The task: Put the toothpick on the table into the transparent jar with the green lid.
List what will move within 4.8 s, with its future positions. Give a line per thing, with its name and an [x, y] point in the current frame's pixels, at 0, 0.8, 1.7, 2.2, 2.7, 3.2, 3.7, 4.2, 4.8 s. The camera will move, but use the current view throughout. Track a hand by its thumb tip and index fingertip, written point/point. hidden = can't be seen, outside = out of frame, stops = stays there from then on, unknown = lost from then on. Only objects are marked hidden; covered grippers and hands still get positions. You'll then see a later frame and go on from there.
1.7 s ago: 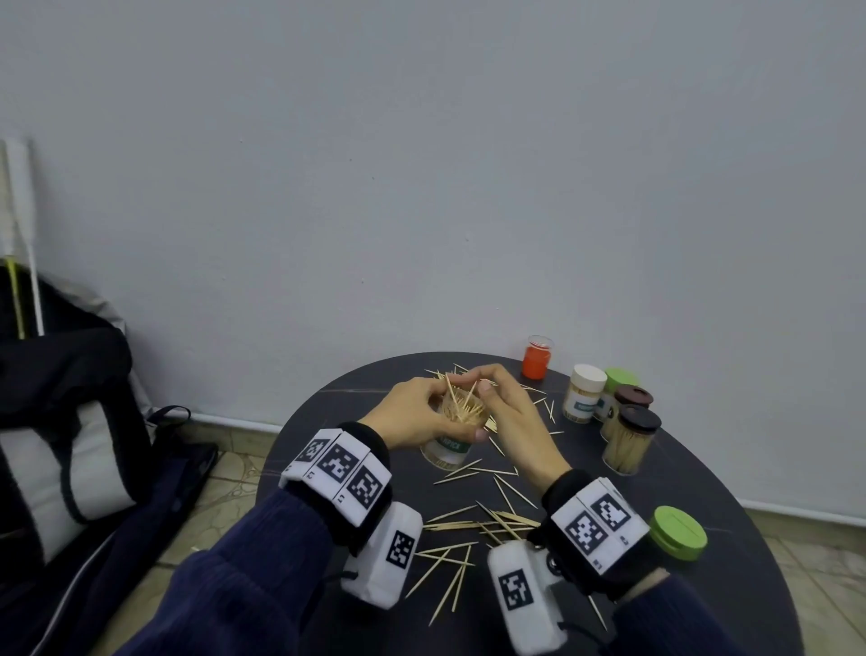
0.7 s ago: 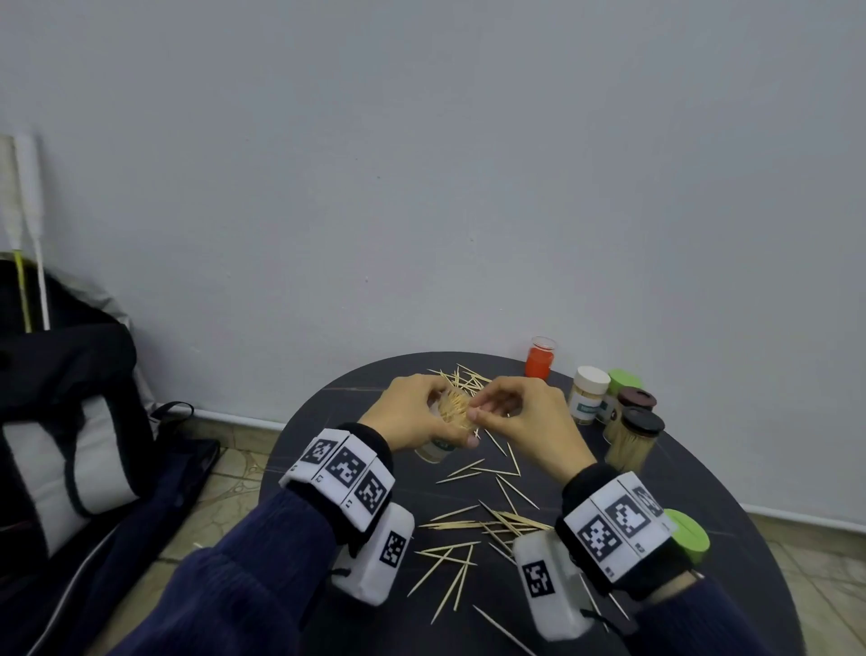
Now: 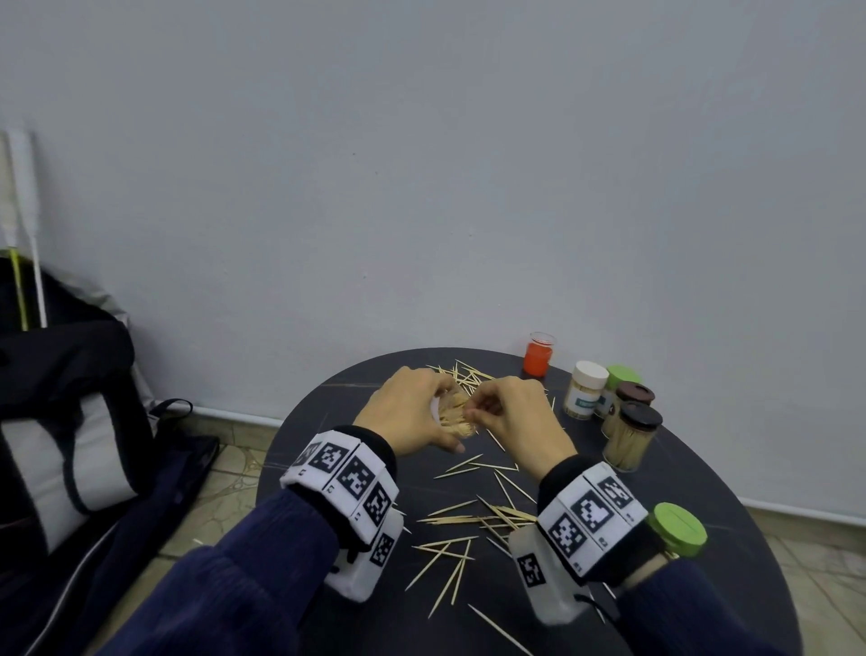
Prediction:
clear toothpick jar with label: [451, 418] [426, 393] [380, 332] [392, 341] [409, 364] [423, 374] [448, 364] [447, 357] [465, 379]
bunch of wooden toothpicks: [457, 410] [437, 389] hidden hidden hidden hidden hidden hidden hidden
bunch of wooden toothpicks: [465, 376] [465, 376] [452, 378] [460, 405] [463, 460] [480, 510] [491, 511] stops
left hand: [469, 446]/[461, 396] [452, 412]/[439, 374] [404, 342]/[389, 315] [415, 352]/[399, 325] [432, 369]/[418, 341] [451, 382]/[434, 353] [474, 371]/[459, 344] [469, 361]/[457, 339] [489, 388]/[481, 358]
right hand: [464, 411]/[464, 410] [484, 395]/[486, 382] [441, 392]/[443, 370] [449, 404]/[440, 398] [462, 451]/[447, 444] [473, 494]/[456, 485] [513, 426]/[509, 403] [522, 394]/[505, 376] [529, 452]/[515, 442]

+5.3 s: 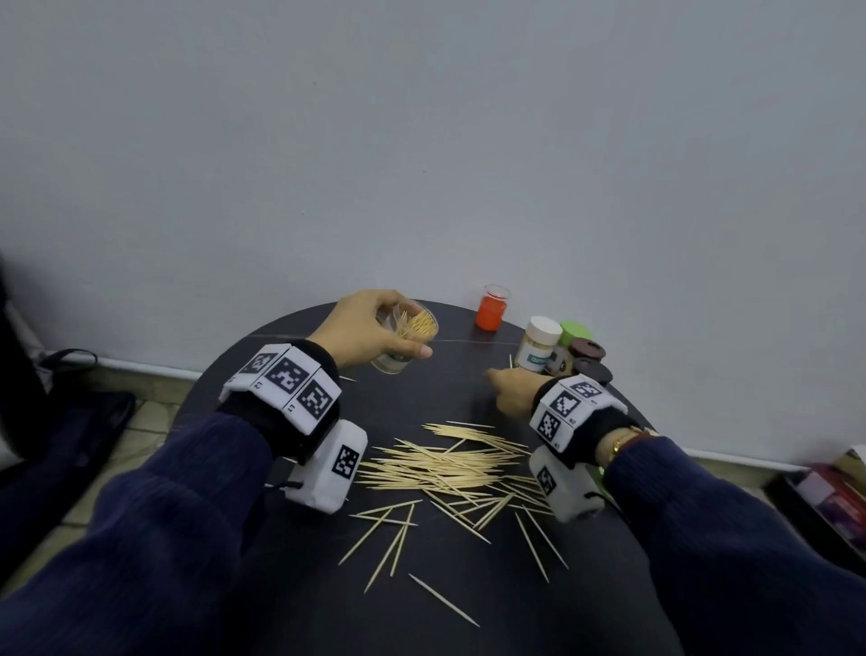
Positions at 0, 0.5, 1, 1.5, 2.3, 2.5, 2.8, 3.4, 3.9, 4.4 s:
clear toothpick jar with label: [405, 338] [365, 315] [294, 302] [224, 312] [258, 328] [304, 328] [355, 331] [400, 342] [395, 346] [393, 356]
bunch of wooden toothpicks: [444, 468] [444, 468] [444, 468] [444, 468] [444, 468] [444, 468] [441, 465] [430, 455] [433, 441] [461, 391]
left hand: [432, 349]/[423, 311] [393, 323]/[384, 288] [326, 308]/[314, 273] [259, 314]/[246, 276] [293, 336]/[283, 295] [336, 338]/[325, 297] [384, 342]/[374, 302] [431, 356]/[420, 315] [425, 363]/[416, 322] [425, 370]/[412, 331]
right hand: [504, 392]/[496, 383] [490, 377]/[494, 377] [376, 374]/[337, 368] [298, 428]/[306, 394] [375, 471]/[372, 465] [408, 460]/[402, 449] [451, 505]/[444, 411] [454, 465]/[443, 440] [466, 442]/[450, 435] [472, 421]/[463, 420]

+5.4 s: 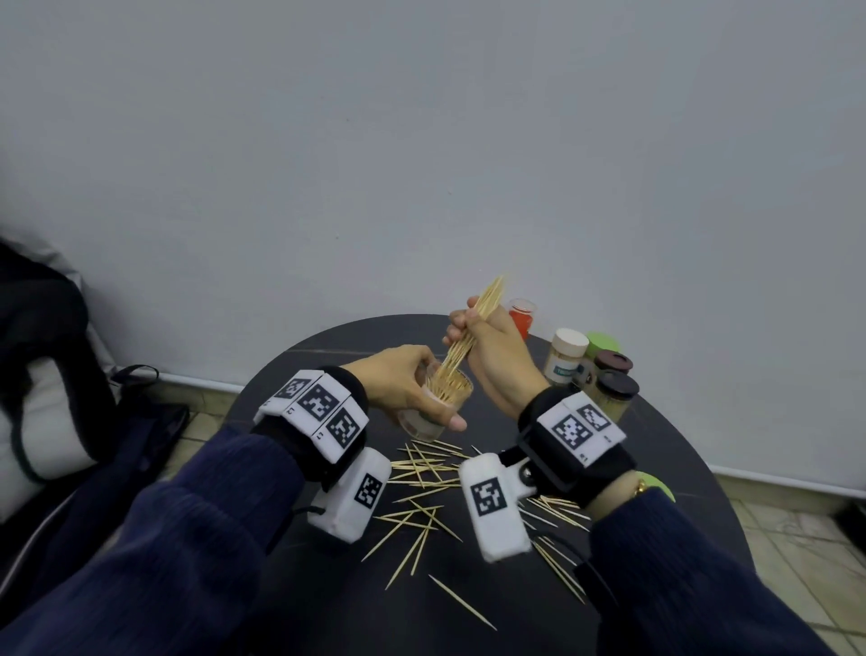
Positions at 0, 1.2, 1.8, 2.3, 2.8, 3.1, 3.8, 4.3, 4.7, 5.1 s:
clear toothpick jar with label: [434, 403] [435, 400] [420, 381] [432, 397] [428, 399] [422, 389] [421, 390] [443, 390] [446, 391] [439, 392]
bunch of wooden toothpicks: [467, 338] [461, 365] [436, 358] [448, 374] [445, 383] [440, 374] [438, 381] [459, 377] hidden hidden
bunch of wooden toothpicks: hidden hidden [496, 479] [496, 479] [496, 479] [496, 479] [496, 479] [496, 479] [514, 486] [502, 485]
left hand: [468, 426]/[444, 381] [470, 407]/[448, 375] [454, 389]/[427, 357] [463, 416]/[442, 372] [457, 419]/[440, 372] [454, 407]/[433, 366] [450, 412]/[432, 367] [470, 407]/[451, 367] [472, 407]/[455, 366] [465, 408]/[449, 368]
right hand: [469, 310]/[463, 301] [471, 311]/[444, 335] [447, 352]/[441, 345] [451, 361]/[458, 347] [446, 376]/[457, 356] [450, 369]/[449, 357] [451, 374]/[447, 368] [484, 350]/[486, 354] [512, 521]/[516, 439] [498, 482]/[503, 469]

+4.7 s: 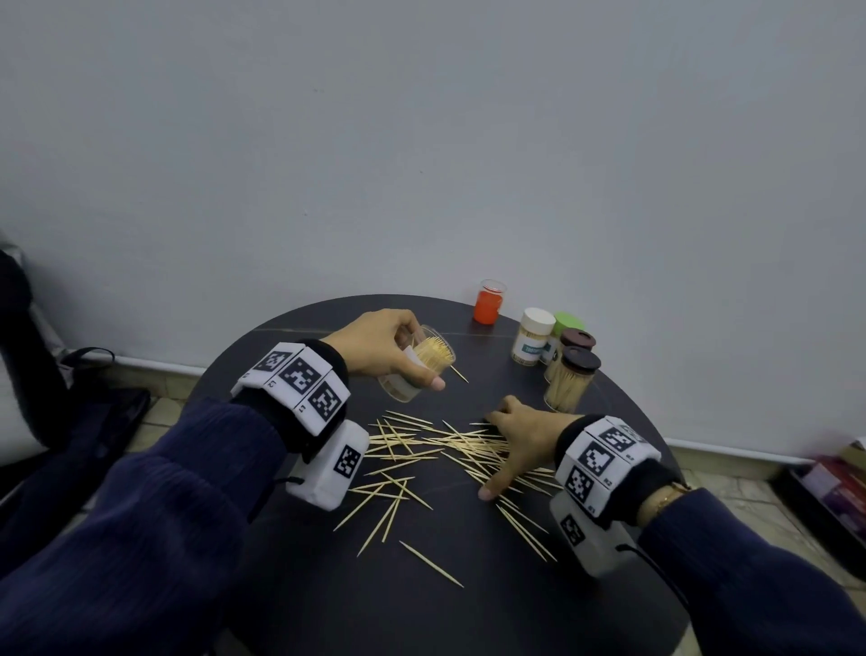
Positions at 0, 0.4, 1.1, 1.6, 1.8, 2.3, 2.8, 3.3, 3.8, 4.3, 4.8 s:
clear toothpick jar with label: [417, 367] [410, 367] [407, 371] [398, 371] [399, 375] [409, 372] [416, 373] [416, 374] [418, 376] [476, 370] [530, 393]
bunch of wooden toothpicks: [482, 453] [470, 452] [451, 441] [470, 360] [487, 335] [446, 304] [435, 332] [434, 343] [437, 350] [522, 356] hidden
left hand: [443, 381]/[426, 343] [435, 382]/[420, 344] [432, 388]/[416, 349] [424, 386]/[408, 353] [449, 393]/[415, 382] [434, 388]/[420, 336] [443, 386]/[430, 356] [441, 387]/[432, 370] [444, 384]/[439, 363] [505, 391]/[472, 352] [547, 412]/[527, 367]
right hand: [480, 489]/[485, 413] [467, 454]/[473, 442] [477, 445]/[462, 427] [475, 386]/[464, 387] [483, 326]/[470, 322] [443, 305]/[433, 300] [444, 306]/[426, 327] [421, 317]/[411, 309] [433, 338]/[424, 330] [532, 368]/[526, 347] [597, 494]/[573, 439]

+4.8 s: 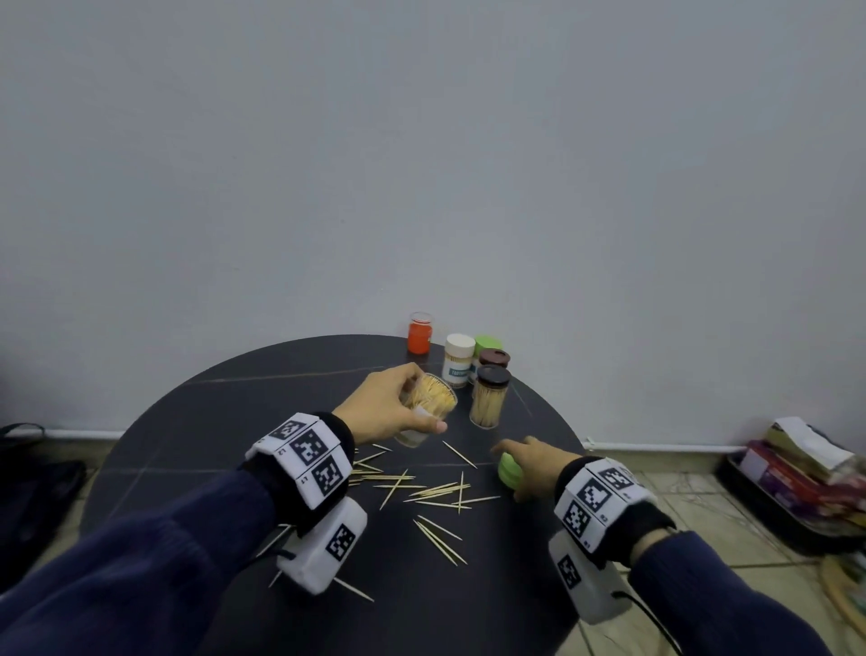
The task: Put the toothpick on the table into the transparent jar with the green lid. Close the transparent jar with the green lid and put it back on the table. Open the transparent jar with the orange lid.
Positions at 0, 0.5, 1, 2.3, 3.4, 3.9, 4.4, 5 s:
clear toothpick jar with label: [425, 408] [409, 381] [394, 398] [443, 385] stops
green jar lid: [511, 469] [471, 376] [413, 368] [451, 358] [446, 366] stops
orange jar: [418, 337] [418, 337] [418, 337] [418, 337] [418, 337] [418, 341] [399, 319] [387, 368]
clear plastic cap: [421, 319] [421, 319] [421, 319] [421, 319] [421, 319] [421, 322] [409, 300] [412, 347]
left hand: [448, 425]/[432, 386] [433, 388]/[413, 348] [416, 414]/[407, 371] [459, 389]/[438, 363] [410, 329]/[404, 302] [423, 343]/[422, 314] [410, 319]/[405, 291] [422, 377]/[406, 338]
right hand: [514, 498]/[494, 450] [454, 376]/[459, 352] [403, 370]/[399, 333] [479, 404]/[473, 401] [460, 416]/[449, 414] [449, 420]/[444, 418] [469, 422]/[455, 425] [429, 353]/[425, 357]

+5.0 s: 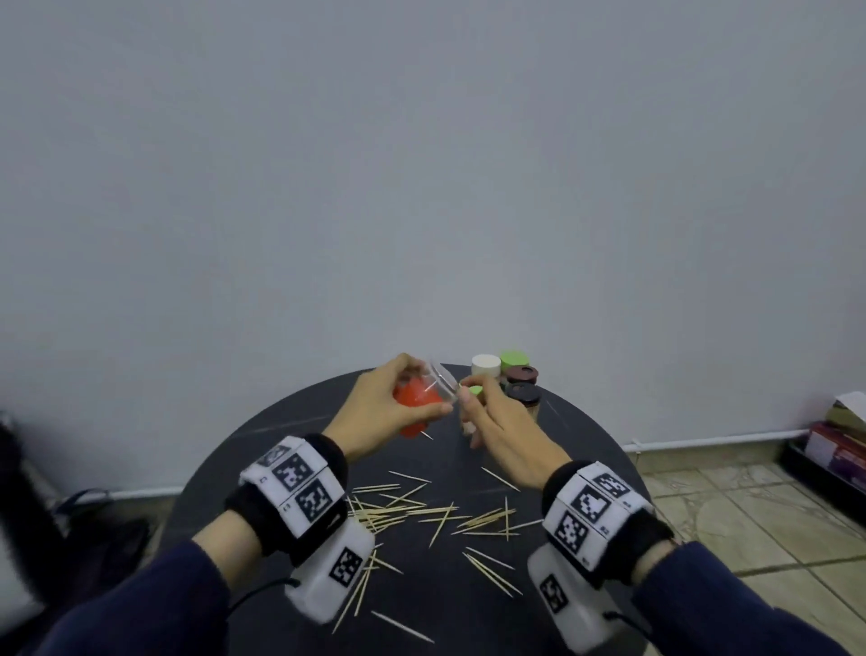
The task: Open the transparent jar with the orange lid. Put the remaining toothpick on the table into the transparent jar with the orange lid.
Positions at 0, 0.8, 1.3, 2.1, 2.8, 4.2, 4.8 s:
orange jar: [417, 404] [412, 424] [428, 429] [421, 425] [403, 426] [402, 434] [409, 427]
clear plastic cap: [438, 380] [445, 404] [454, 408] [534, 466] hidden hidden hidden
small bunch of wooden toothpicks: [484, 519] [484, 519] [484, 519] [484, 519] [487, 522] [466, 514] [463, 509]
left hand: [453, 409]/[431, 372] [454, 443]/[433, 398] [462, 449]/[447, 407] [443, 431]/[436, 397] [425, 427]/[413, 394] [424, 429]/[413, 402] [431, 421]/[420, 397]
right hand: [456, 386]/[452, 388] [432, 402]/[436, 384] [452, 405]/[439, 390] [517, 471]/[529, 443] [487, 566]/[503, 483] [482, 504]/[485, 501] [471, 491]/[478, 487]

